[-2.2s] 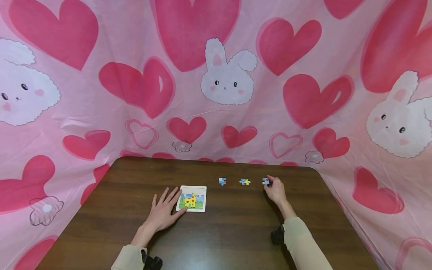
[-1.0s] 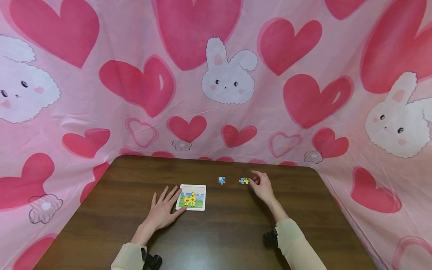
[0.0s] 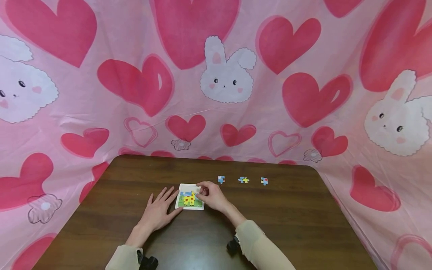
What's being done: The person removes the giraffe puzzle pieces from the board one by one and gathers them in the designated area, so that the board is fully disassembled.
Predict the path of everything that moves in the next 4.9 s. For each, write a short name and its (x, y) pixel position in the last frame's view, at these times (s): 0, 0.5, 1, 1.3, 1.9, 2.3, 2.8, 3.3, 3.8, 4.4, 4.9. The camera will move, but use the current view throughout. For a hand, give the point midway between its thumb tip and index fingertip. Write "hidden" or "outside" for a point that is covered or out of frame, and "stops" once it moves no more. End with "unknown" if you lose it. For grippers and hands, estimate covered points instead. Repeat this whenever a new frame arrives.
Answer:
right hand: (195, 193) (187, 198) stops

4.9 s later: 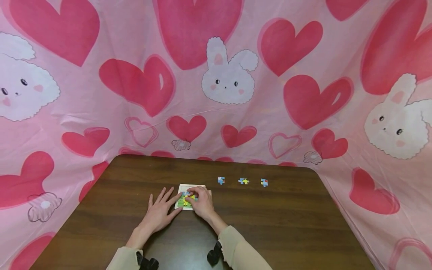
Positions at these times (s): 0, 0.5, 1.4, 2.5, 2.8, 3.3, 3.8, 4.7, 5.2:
blue puzzle piece with green and yellow corners: (186, 194) (191, 190) (218, 194) (221, 198) stops
right hand: (185, 197) (191, 192) (219, 197) (222, 202) (222, 201) (208, 195) (191, 196) stops

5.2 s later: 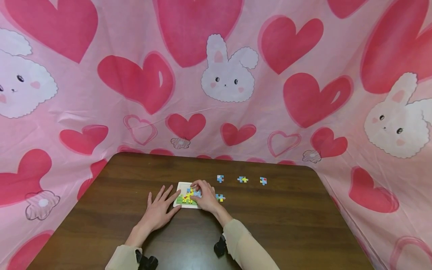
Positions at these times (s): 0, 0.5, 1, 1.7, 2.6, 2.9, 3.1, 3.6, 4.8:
yellow giraffe body puzzle piece: (190, 193) (190, 192) (190, 193) (192, 188) (217, 192) (230, 195) (236, 196) (245, 198) hidden
right hand: (189, 194) (189, 194) (188, 196) (190, 191) (216, 194) (229, 197) (236, 199) (244, 202) (230, 194)

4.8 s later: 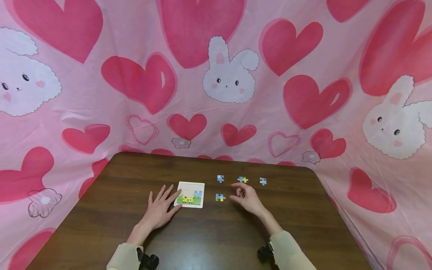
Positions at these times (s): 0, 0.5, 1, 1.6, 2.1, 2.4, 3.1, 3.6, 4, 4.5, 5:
light blue puzzle piece with yellow tab: (198, 194) (198, 194) (198, 194) (198, 193) (198, 193) (198, 193) (197, 193) (198, 192) (202, 191) (218, 189) (233, 191)
right hand: (231, 194) (205, 196) (198, 197) (198, 197) (198, 197) (198, 197) (198, 196) (199, 194) (204, 193) (220, 192) (236, 194)

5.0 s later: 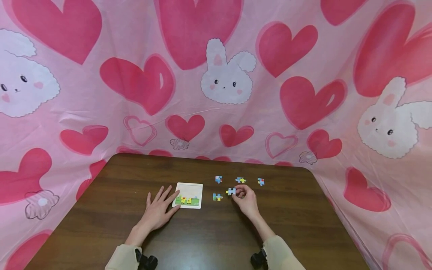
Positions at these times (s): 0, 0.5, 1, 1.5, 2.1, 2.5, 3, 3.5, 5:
light blue puzzle piece with yellow tab: (232, 191) (252, 194) (262, 198) stops
right hand: (234, 194) (255, 197) (266, 202) (267, 204) (261, 200) (232, 198) (191, 201) (181, 201) (179, 202)

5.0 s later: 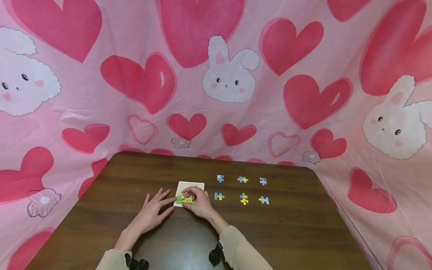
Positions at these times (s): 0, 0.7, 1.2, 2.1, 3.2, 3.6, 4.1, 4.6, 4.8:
green corner puzzle piece: (180, 199) (181, 199) (182, 199) (190, 194) (217, 211) (218, 215) stops
right hand: (181, 201) (180, 201) (180, 201) (188, 197) (216, 215) stops

